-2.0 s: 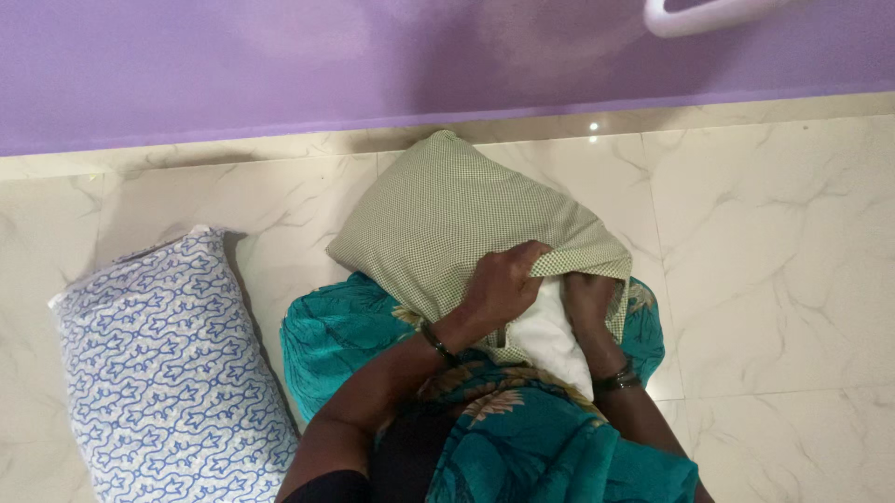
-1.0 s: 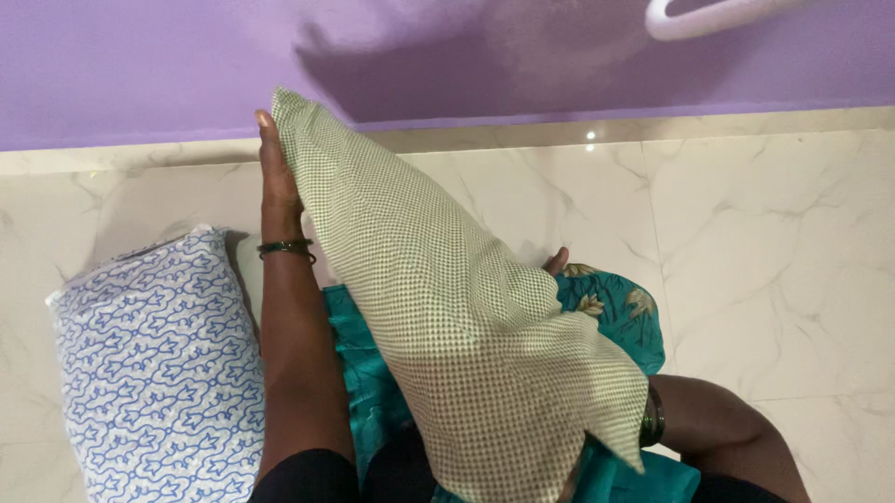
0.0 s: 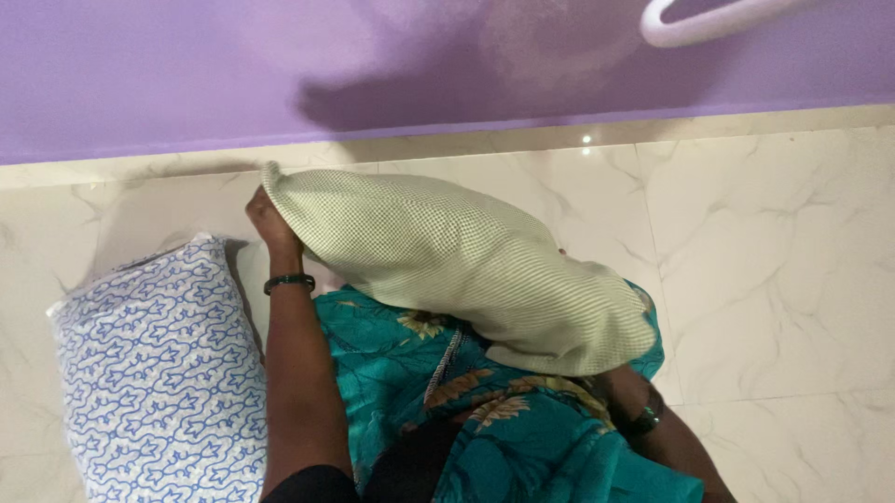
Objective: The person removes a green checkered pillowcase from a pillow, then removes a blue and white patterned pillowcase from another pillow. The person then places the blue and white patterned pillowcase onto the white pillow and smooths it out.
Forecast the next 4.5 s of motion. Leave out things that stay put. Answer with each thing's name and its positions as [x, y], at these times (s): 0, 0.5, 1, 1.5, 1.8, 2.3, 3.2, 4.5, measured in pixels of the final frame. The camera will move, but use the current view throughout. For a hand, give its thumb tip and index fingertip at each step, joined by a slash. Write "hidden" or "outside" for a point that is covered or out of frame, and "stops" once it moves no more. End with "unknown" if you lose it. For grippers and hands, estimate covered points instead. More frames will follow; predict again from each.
green checkered pillowcase: [454, 263] [477, 249] [477, 248] [460, 204] [451, 205] [451, 206] [450, 206] [433, 202]
white pillow: hidden [596, 347] [615, 338] [608, 274] [578, 195] [574, 194] [575, 189] [553, 202]
left hand: [274, 186]/[285, 180] [308, 199]/[274, 173] [153, 205]/[209, 214] [253, 140]/[253, 141] [359, 234]/[330, 232] [356, 229]/[334, 251] [398, 254]/[339, 221] [414, 191]/[416, 169]
right hand: [616, 289]/[631, 285] [645, 268]/[656, 269] [722, 226]/[721, 242] [630, 173]/[640, 162] [575, 233]/[599, 226] [564, 230]/[578, 209] [536, 230]/[557, 218] [531, 284]/[532, 247]

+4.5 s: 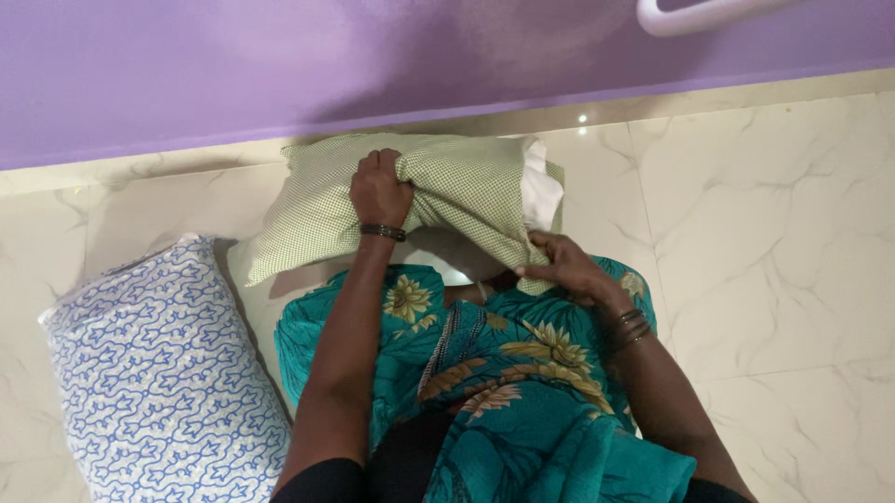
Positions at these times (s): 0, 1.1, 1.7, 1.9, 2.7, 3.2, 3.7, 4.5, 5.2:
green checkered pillowcase: [417, 193] [416, 233] [417, 227] [423, 226] [426, 233] [427, 232] [421, 226] [430, 217] [427, 209]
white pillow: [538, 189] [515, 253] [533, 243] [545, 217] hidden hidden hidden hidden hidden
left hand: [398, 183]/[398, 160] [482, 335]/[470, 324] [539, 230]/[538, 199] [539, 256]/[543, 216] [500, 287]/[506, 302] [467, 332]/[470, 296] [491, 282]/[487, 279] [475, 250]/[473, 244] [287, 229]/[295, 242]
right hand: [519, 272]/[519, 235] [569, 263]/[551, 238] [587, 196]/[585, 190] [594, 182]/[594, 176] [560, 202]/[566, 188] [545, 265]/[543, 225] [551, 293]/[546, 283] [543, 283]/[547, 232] [547, 250]/[548, 228]

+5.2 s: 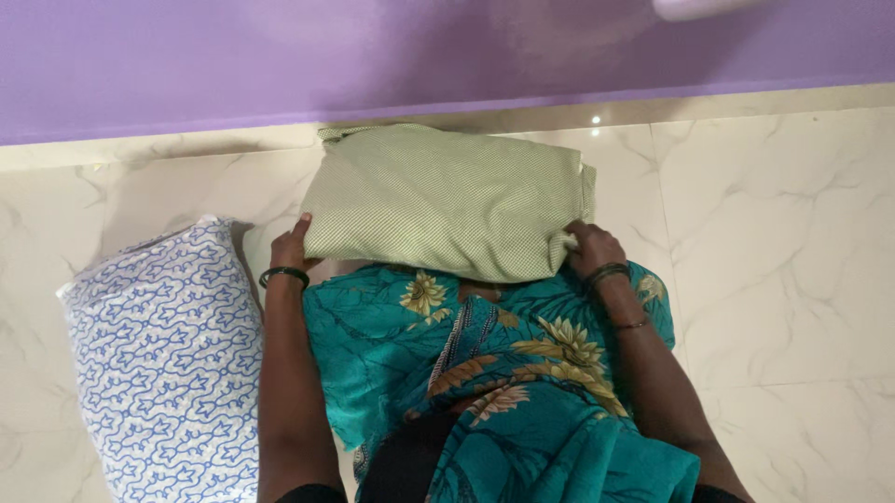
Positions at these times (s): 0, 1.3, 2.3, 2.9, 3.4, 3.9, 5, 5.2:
green checkered pillowcase: [447, 200] [478, 223] [482, 231] [495, 232] [477, 229] [480, 221] [482, 203] [484, 214]
left hand: [306, 213]/[312, 226] [346, 212]/[341, 212] [286, 193]/[307, 222] [36, 162]/[98, 185] [392, 253]/[379, 222] [359, 284]/[335, 237] [376, 194]/[352, 186] [372, 177]/[352, 178]
right hand: [567, 248]/[569, 225] [596, 199]/[602, 183] [655, 183]/[653, 183] [889, 116]/[873, 94] [579, 253]/[595, 223] [609, 261]/[630, 217] [594, 182]/[600, 173] [599, 167]/[607, 163]

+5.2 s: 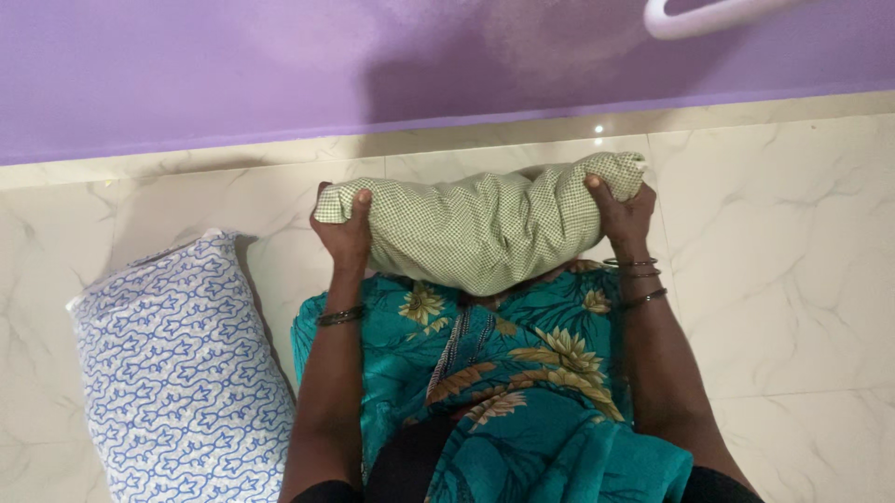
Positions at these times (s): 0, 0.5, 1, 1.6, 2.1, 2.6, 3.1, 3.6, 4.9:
green checkered pillowcase: [480, 228] [491, 222] [484, 253] [491, 254] [488, 255] [496, 257] [493, 250] [498, 200] [469, 198]
left hand: [369, 193]/[350, 195] [244, 195]/[233, 211] [379, 203]/[322, 163] [489, 268]/[476, 230] [480, 272]/[461, 242] [364, 276]/[338, 265] [381, 264]/[365, 265] [306, 168]/[295, 170] [426, 226]/[395, 183]
right hand: [592, 180]/[600, 176] [720, 174]/[712, 184] [622, 174]/[679, 145] [426, 246]/[432, 223] [536, 216]/[563, 197] [696, 262]/[667, 273] [616, 233]/[646, 235] [698, 149]/[707, 149] [529, 216]/[547, 182]

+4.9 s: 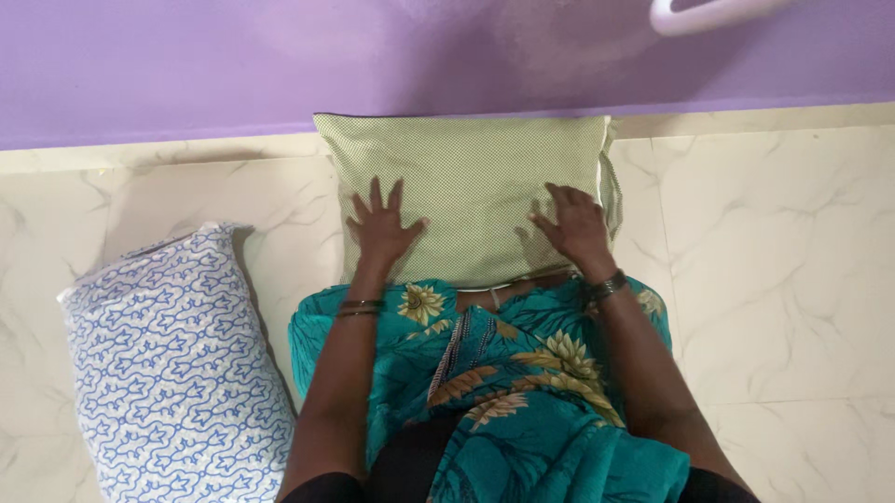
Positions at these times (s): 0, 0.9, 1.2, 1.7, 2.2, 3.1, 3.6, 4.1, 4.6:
left hand: [428, 226]/[397, 181] [463, 260]/[422, 205] [463, 254]/[421, 204] [486, 202]/[480, 170] [424, 155]/[392, 125] [350, 194]/[341, 198] [373, 197]/[339, 187] [434, 235]/[388, 191] [442, 219]/[388, 194]
right hand: [532, 218]/[551, 185] [512, 178]/[535, 152] [541, 191]/[575, 175] [482, 236]/[492, 203] [480, 234]/[491, 201] [482, 230]/[494, 198] [482, 235]/[497, 202] [422, 237]/[420, 203] [538, 177]/[567, 154]

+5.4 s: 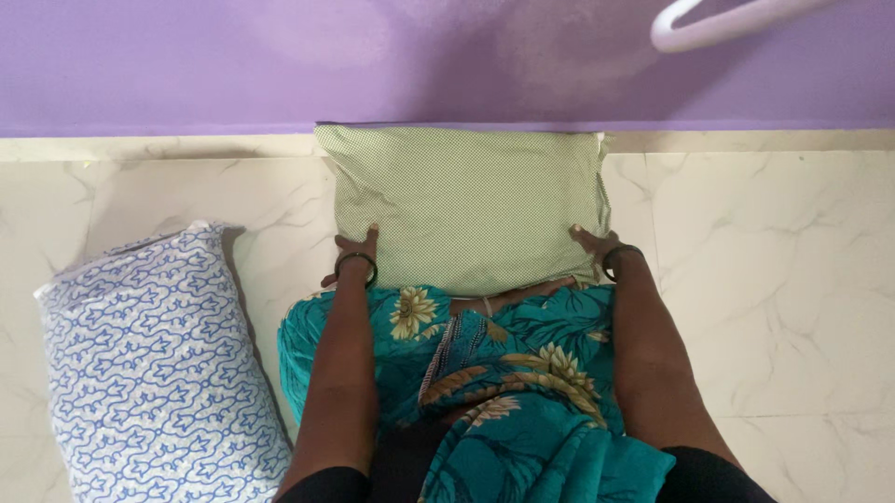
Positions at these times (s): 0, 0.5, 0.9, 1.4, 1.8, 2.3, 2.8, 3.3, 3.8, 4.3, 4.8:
green checkered pillowcase: [468, 210] [488, 225] [502, 195] [489, 202] [482, 204] [479, 209] [479, 208] [477, 208] [480, 212] [516, 146] [473, 229]
left hand: [378, 224]/[331, 236] [336, 204]/[325, 181] [313, 173]/[310, 166] [369, 210]/[362, 236] [370, 205]/[350, 224] [456, 253]/[413, 207] [453, 249]/[410, 205] [445, 231]/[396, 196] [349, 194]/[368, 230] [225, 181]/[270, 153] [405, 196]/[387, 185]
right hand: [569, 229]/[599, 240] [654, 212]/[676, 177] [684, 170]/[708, 160] [599, 205]/[620, 204] [598, 205]/[607, 225] [528, 203]/[550, 180] [462, 191]/[468, 162] [567, 194]/[601, 194] [593, 182]/[607, 211] [757, 176]/[704, 140] [618, 166]/[597, 175]

